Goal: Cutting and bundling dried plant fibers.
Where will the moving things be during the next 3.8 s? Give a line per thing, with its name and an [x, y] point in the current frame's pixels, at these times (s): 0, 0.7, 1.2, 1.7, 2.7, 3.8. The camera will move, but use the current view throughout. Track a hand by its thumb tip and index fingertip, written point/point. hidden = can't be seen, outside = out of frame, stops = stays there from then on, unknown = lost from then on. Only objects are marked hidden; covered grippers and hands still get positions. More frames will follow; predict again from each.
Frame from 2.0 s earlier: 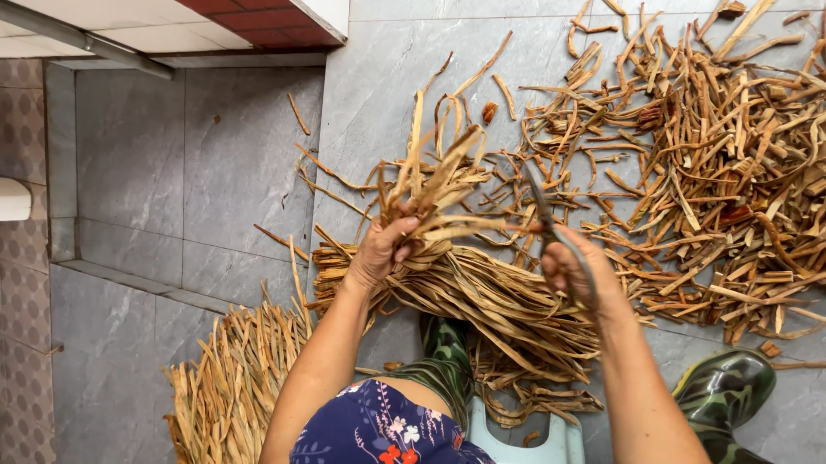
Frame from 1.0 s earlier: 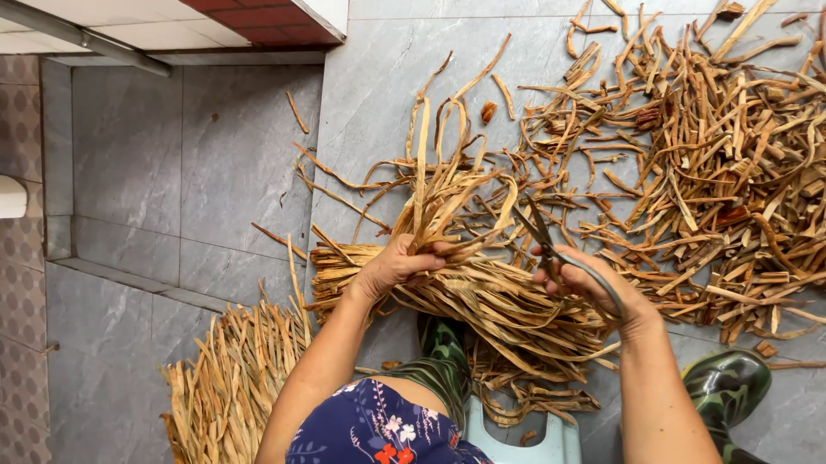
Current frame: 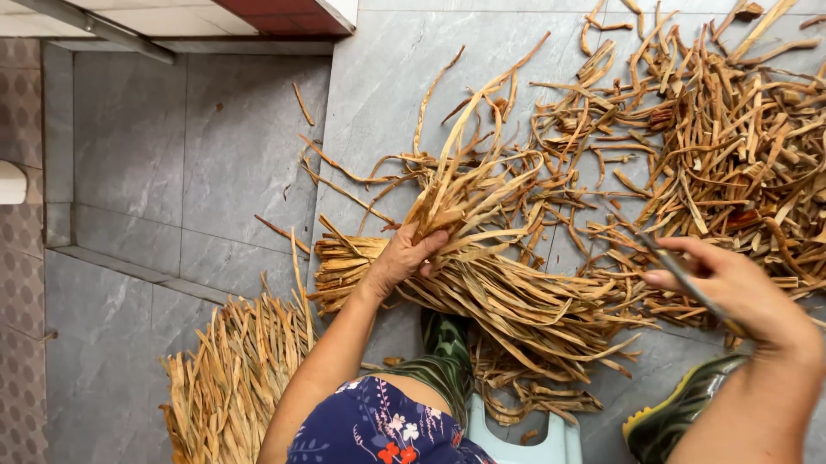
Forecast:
metal scissors: [665, 260] [530, 263] [535, 255] [522, 263] [549, 260] [631, 221]
left hand: [446, 237]/[456, 223] [458, 227]/[460, 220] [461, 233]/[458, 217] [456, 227]/[458, 217] [470, 256]/[478, 238] [474, 296]/[499, 273]
right hand: [650, 281]/[658, 253] [536, 300]/[527, 263] [535, 289]/[529, 252] [523, 295]/[521, 256] [550, 286]/[540, 260] [603, 242]/[603, 224]

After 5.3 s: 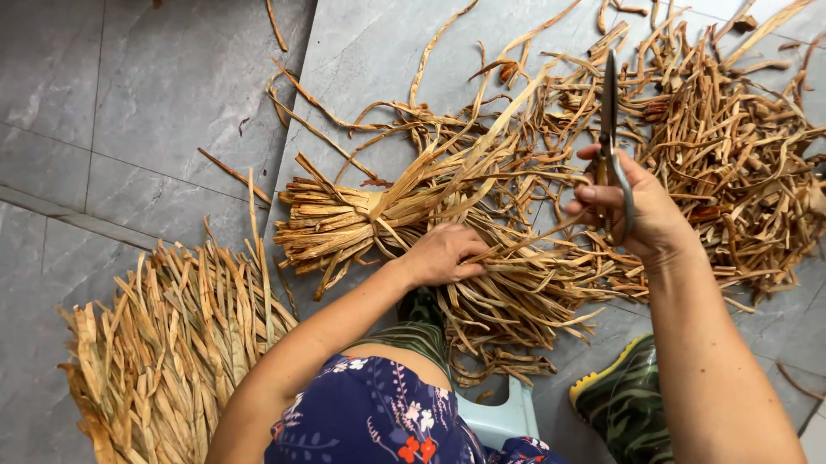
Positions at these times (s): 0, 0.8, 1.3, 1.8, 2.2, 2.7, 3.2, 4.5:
metal scissors: [609, 152] [697, 90] [687, 132] [729, 233] [556, 258] [617, 244] [484, 304] [585, 281]
tied bundle of dried fibers: [423, 235] [416, 221] [410, 248] [415, 242] [413, 250] [418, 247] [428, 249] [422, 259]
left hand: [481, 274]/[488, 253] [466, 265]/[452, 252] [518, 213]/[524, 176] [541, 179]/[525, 198] [507, 212]/[502, 235] [522, 305]/[518, 275] [460, 205]/[426, 170] [473, 170]/[483, 155]
right hand: [584, 192]/[581, 155] [698, 134]/[719, 74] [677, 183]/[694, 129] [690, 241]/[713, 213] [560, 280]/[542, 255] [598, 257]/[593, 242] [482, 311]/[494, 283] [566, 295]/[571, 272]

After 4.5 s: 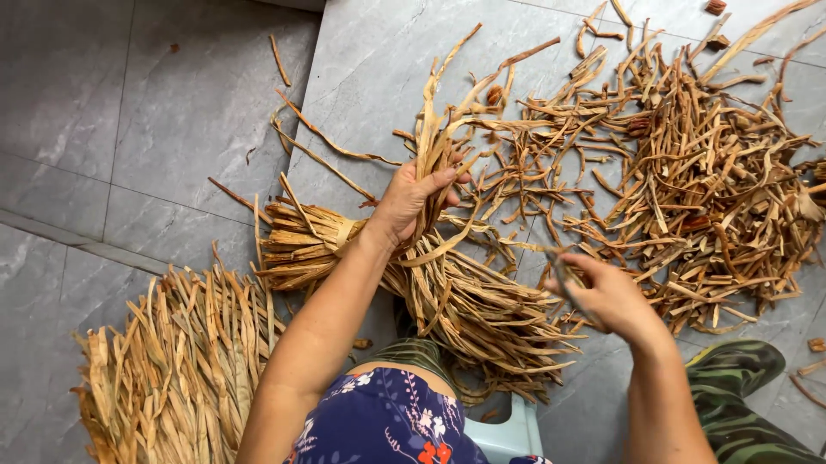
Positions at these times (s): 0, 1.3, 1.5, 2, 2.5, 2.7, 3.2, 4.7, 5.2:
metal scissors: [563, 277] [512, 256] [521, 246] [504, 257] [507, 258] [544, 239] [511, 253] [500, 263] [517, 251]
left hand: [452, 172]/[460, 159] [466, 199]/[460, 191] [464, 199]/[466, 187] [448, 203]/[473, 178] [465, 208]/[465, 188] [455, 196]/[459, 186] [446, 190]/[447, 198] [447, 207]/[442, 195] [445, 220]/[442, 196]
right hand: [546, 290]/[549, 270] [505, 278]/[504, 246] [512, 272]/[510, 245] [496, 284]/[504, 245] [498, 285]/[506, 247] [522, 263]/[524, 239] [500, 275]/[500, 247] [487, 281]/[486, 255] [502, 274]/[504, 244]

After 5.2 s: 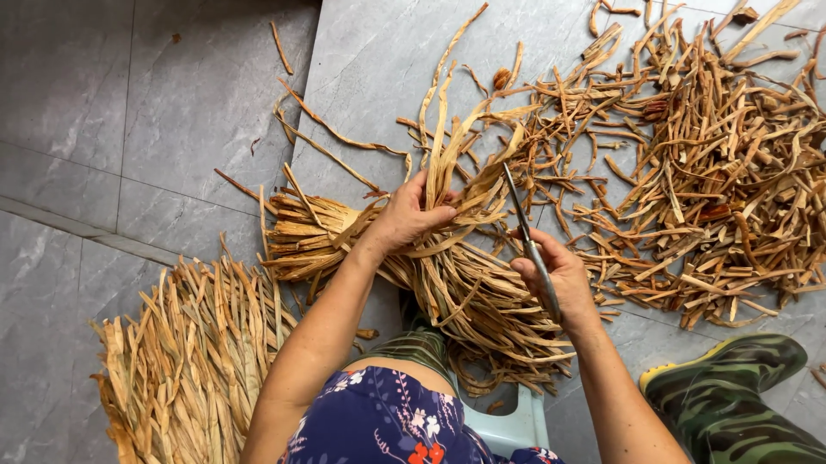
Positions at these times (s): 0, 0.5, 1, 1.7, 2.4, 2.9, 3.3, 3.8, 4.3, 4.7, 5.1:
metal scissors: [528, 240] [562, 224] [528, 199] [614, 219] [507, 220] [512, 245] [497, 229] [559, 223] [550, 237] [579, 225] [555, 225]
left hand: [453, 208]/[450, 183] [452, 204]/[440, 192] [452, 216]/[441, 202] [488, 195]/[491, 172] [398, 199]/[412, 192] [373, 208]/[387, 200] [388, 232]/[404, 223] [391, 220]/[406, 219] [420, 231]/[435, 229] [438, 254]/[455, 249] [453, 275]/[471, 272]
right hand: [512, 265]/[515, 233] [530, 235]/[543, 211] [499, 199]/[522, 172] [581, 226]/[598, 209] [509, 230]/[492, 219] [516, 258]/[496, 244] [506, 243]/[480, 234] [548, 242]/[541, 220] [533, 265]/[536, 230] [570, 241]/[561, 219] [548, 248]/[540, 229]

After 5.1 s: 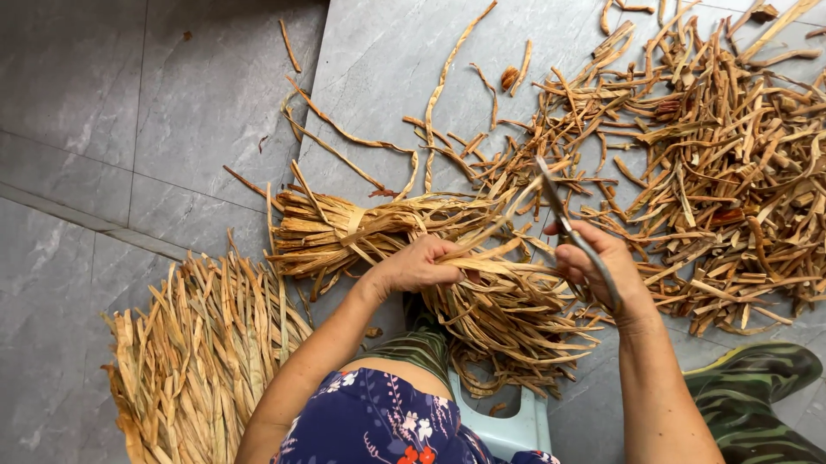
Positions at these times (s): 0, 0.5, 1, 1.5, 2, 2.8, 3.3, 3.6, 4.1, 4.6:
metal scissors: [567, 227] [572, 235] [460, 293] [473, 293] [528, 248] [574, 231] [598, 216] [566, 227] stops
left hand: [461, 274]/[479, 272] [485, 251]/[469, 191] [417, 199]/[388, 198] [453, 229]/[446, 212] [454, 220]/[445, 210] [479, 221]/[476, 208] [491, 191]/[500, 180] [476, 182]/[485, 174] [485, 205]/[496, 170] [490, 233]/[509, 203]
right hand: [559, 250]/[551, 230] [538, 226]/[554, 191] [468, 310]/[465, 276] [466, 310]/[473, 274] [518, 276]/[541, 244] [565, 241]/[569, 223] [586, 232]/[587, 214] [557, 250]/[558, 215] [547, 256]/[556, 218] [552, 245]/[554, 217]

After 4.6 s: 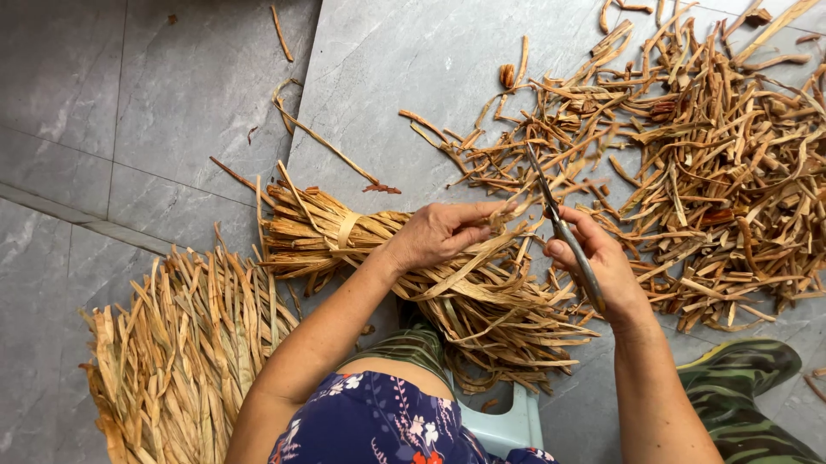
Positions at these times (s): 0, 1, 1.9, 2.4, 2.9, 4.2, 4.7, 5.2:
metal scissors: [561, 227] [566, 223] [559, 221] [523, 251] [606, 218] [595, 215] [593, 235] [591, 237]
tied bundle of dried fibers: [413, 260] [415, 259] [415, 259] [413, 260] [410, 254] [410, 200] [395, 196] [401, 179]
left hand: [489, 233]/[509, 203] [463, 216]/[473, 186] [440, 204]/[453, 181] [432, 191]/[440, 163] [423, 239]/[411, 179] [366, 259]/[327, 209] [360, 290]/[342, 230] [461, 160]/[449, 161]
right hand: [551, 245]/[552, 215] [554, 242]/[555, 211] [552, 233]/[543, 220] [536, 266]/[509, 250] [602, 224]/[591, 216] [585, 224]/[580, 218] [577, 247]/[580, 238] [575, 240]/[576, 233]

